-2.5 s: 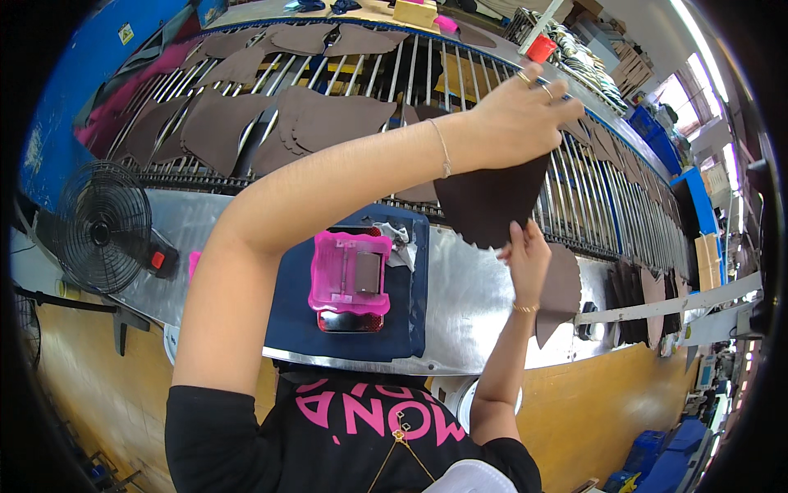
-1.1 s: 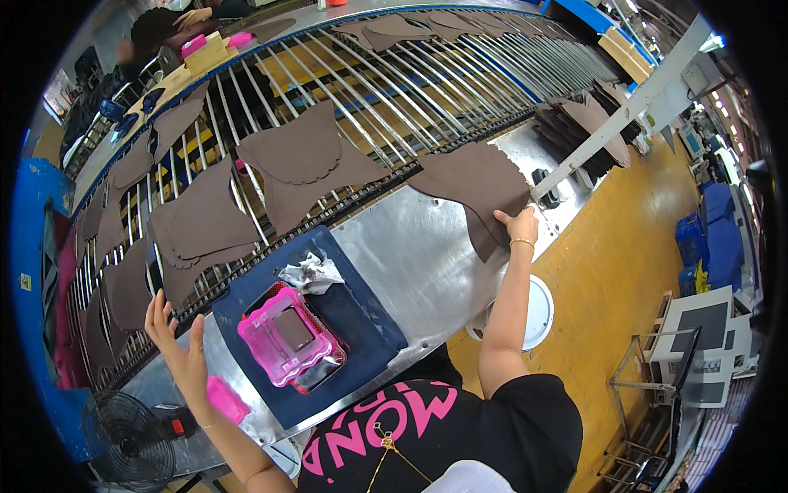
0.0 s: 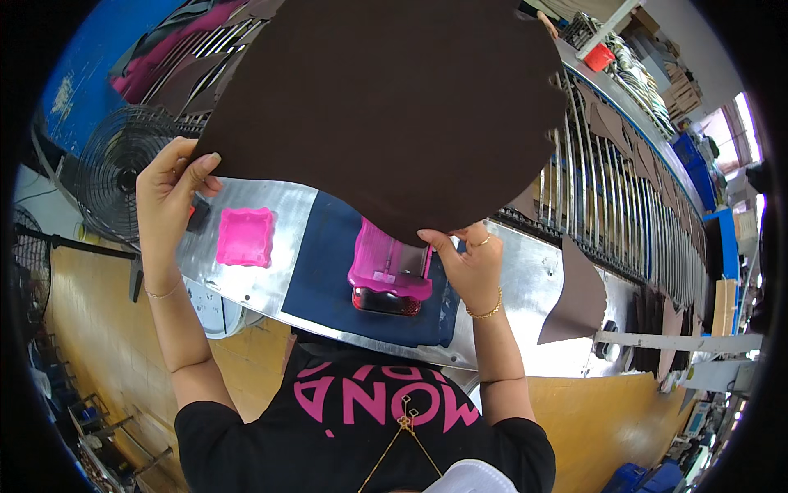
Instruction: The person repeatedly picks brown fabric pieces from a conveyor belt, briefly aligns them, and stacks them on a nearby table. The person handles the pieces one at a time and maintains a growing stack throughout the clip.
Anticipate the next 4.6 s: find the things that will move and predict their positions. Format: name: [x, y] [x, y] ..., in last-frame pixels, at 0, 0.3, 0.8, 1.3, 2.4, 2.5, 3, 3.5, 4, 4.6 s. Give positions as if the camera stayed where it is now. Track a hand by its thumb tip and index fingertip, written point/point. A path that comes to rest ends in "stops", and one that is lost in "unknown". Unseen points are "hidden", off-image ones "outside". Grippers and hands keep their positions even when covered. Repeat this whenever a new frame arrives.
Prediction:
brown scalloped fabric piece: [388, 111] [396, 170] [526, 305] [575, 255] [470, 136] stops
brown scalloped fabric piece: [577, 296] [577, 296] [577, 296] [577, 296] [586, 298] [604, 294] [596, 184] [419, 109] [448, 192] [594, 248]
left hand: [213, 158]/[214, 150] [247, 189]/[250, 186] [410, 247]/[416, 240] [566, 203]/[558, 202] [446, 137]/[430, 117] [448, 136]/[440, 117] [453, 174]/[460, 175] [214, 158]/[216, 144] [296, 202]/[299, 200] [446, 253]/[444, 235]
right hand: [423, 233]/[436, 214] [458, 253]/[459, 246] [553, 328]/[559, 322] [601, 336]/[607, 327] [569, 339]/[577, 340] [592, 333]/[601, 334] [605, 277]/[616, 266] [425, 237]/[434, 224] [474, 268]/[478, 262] [619, 316]/[617, 330]

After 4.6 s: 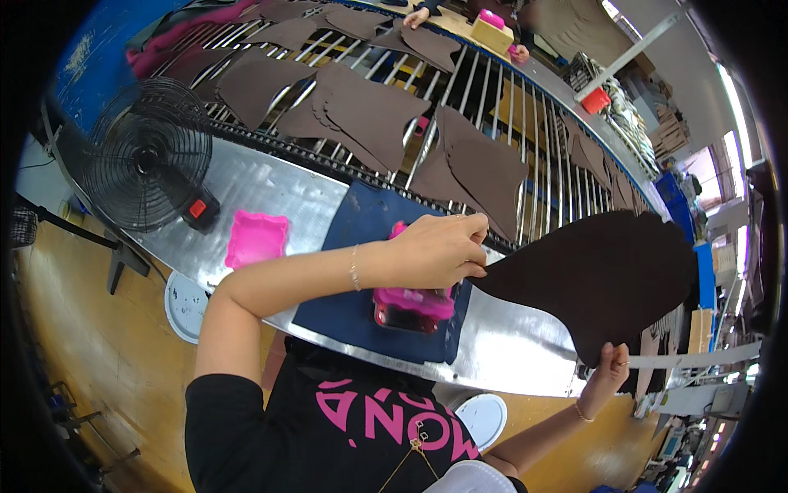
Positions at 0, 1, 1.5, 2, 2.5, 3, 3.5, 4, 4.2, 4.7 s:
brown scalloped fabric piece: [603, 277] [349, 33] [360, 48] [351, 44] stops
left hand: [473, 277]/[472, 261] [324, 231]/[331, 216] [333, 235]/[339, 226] [306, 210]/[311, 199] [246, 210]/[263, 178] [461, 419]/[488, 394] [547, 386]/[536, 363] [533, 364]/[544, 343] [548, 356]/[549, 341] [543, 365]/[545, 341]
right hand: [607, 338]/[605, 350] [397, 62]/[397, 57] [402, 72]/[403, 66] [412, 72]/[413, 64] [551, 345]/[546, 325] [623, 404]/[615, 385] [640, 381]/[622, 382] [647, 378]/[630, 382] [647, 377]/[629, 383] [637, 382]/[635, 382]

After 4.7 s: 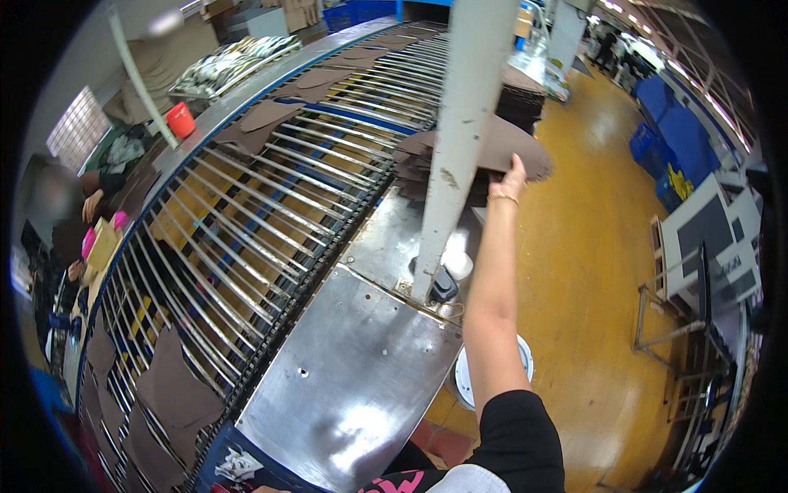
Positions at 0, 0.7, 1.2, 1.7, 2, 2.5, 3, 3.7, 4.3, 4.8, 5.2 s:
stack of brown fabric pieces: [490, 150] [535, 193] [569, 359] [337, 340] [339, 334] [313, 370] [270, 455] stops
brown scalloped fabric piece: hidden hidden hidden hidden [259, 413] [259, 413] [336, 322] [129, 483] hidden outside outside
left hand: outside/[289, 491] outside outside outside outside outside outside outside unknown
right hand: [514, 152]/[515, 152] [571, 211]/[558, 198] [626, 382]/[620, 356] [363, 319]/[355, 297] [373, 255]/[363, 219] [274, 359]/[288, 345] [415, 308]/[449, 294] [217, 455]/[205, 421] outside [294, 465]/[285, 469] [362, 429]/[350, 421]

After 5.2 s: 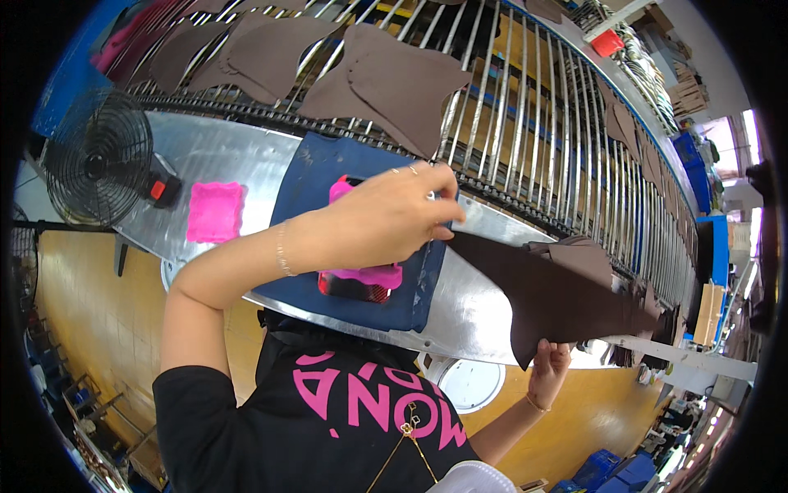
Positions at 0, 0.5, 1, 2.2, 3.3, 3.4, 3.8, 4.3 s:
brown scalloped fabric piece: [560, 296] [534, 121] [488, 117] stops
brown scalloped fabric piece: [581, 254] [581, 254] [581, 254] [591, 285] [354, 189] [372, 246] [524, 297] [525, 132]
left hand: [439, 234]/[452, 222] [258, 186]/[262, 153] [263, 184]/[268, 151] [308, 204]/[317, 171] [195, 185]/[198, 176] [236, 192]/[241, 186] [411, 246]/[412, 239] [327, 172]/[329, 145]
right hand: [542, 339]/[547, 329] [498, 150]/[508, 141] [488, 217]/[483, 202] [590, 332]/[600, 328] [426, 237]/[432, 232] [450, 251]/[452, 247] [553, 319]/[558, 311] [563, 190]/[566, 181]

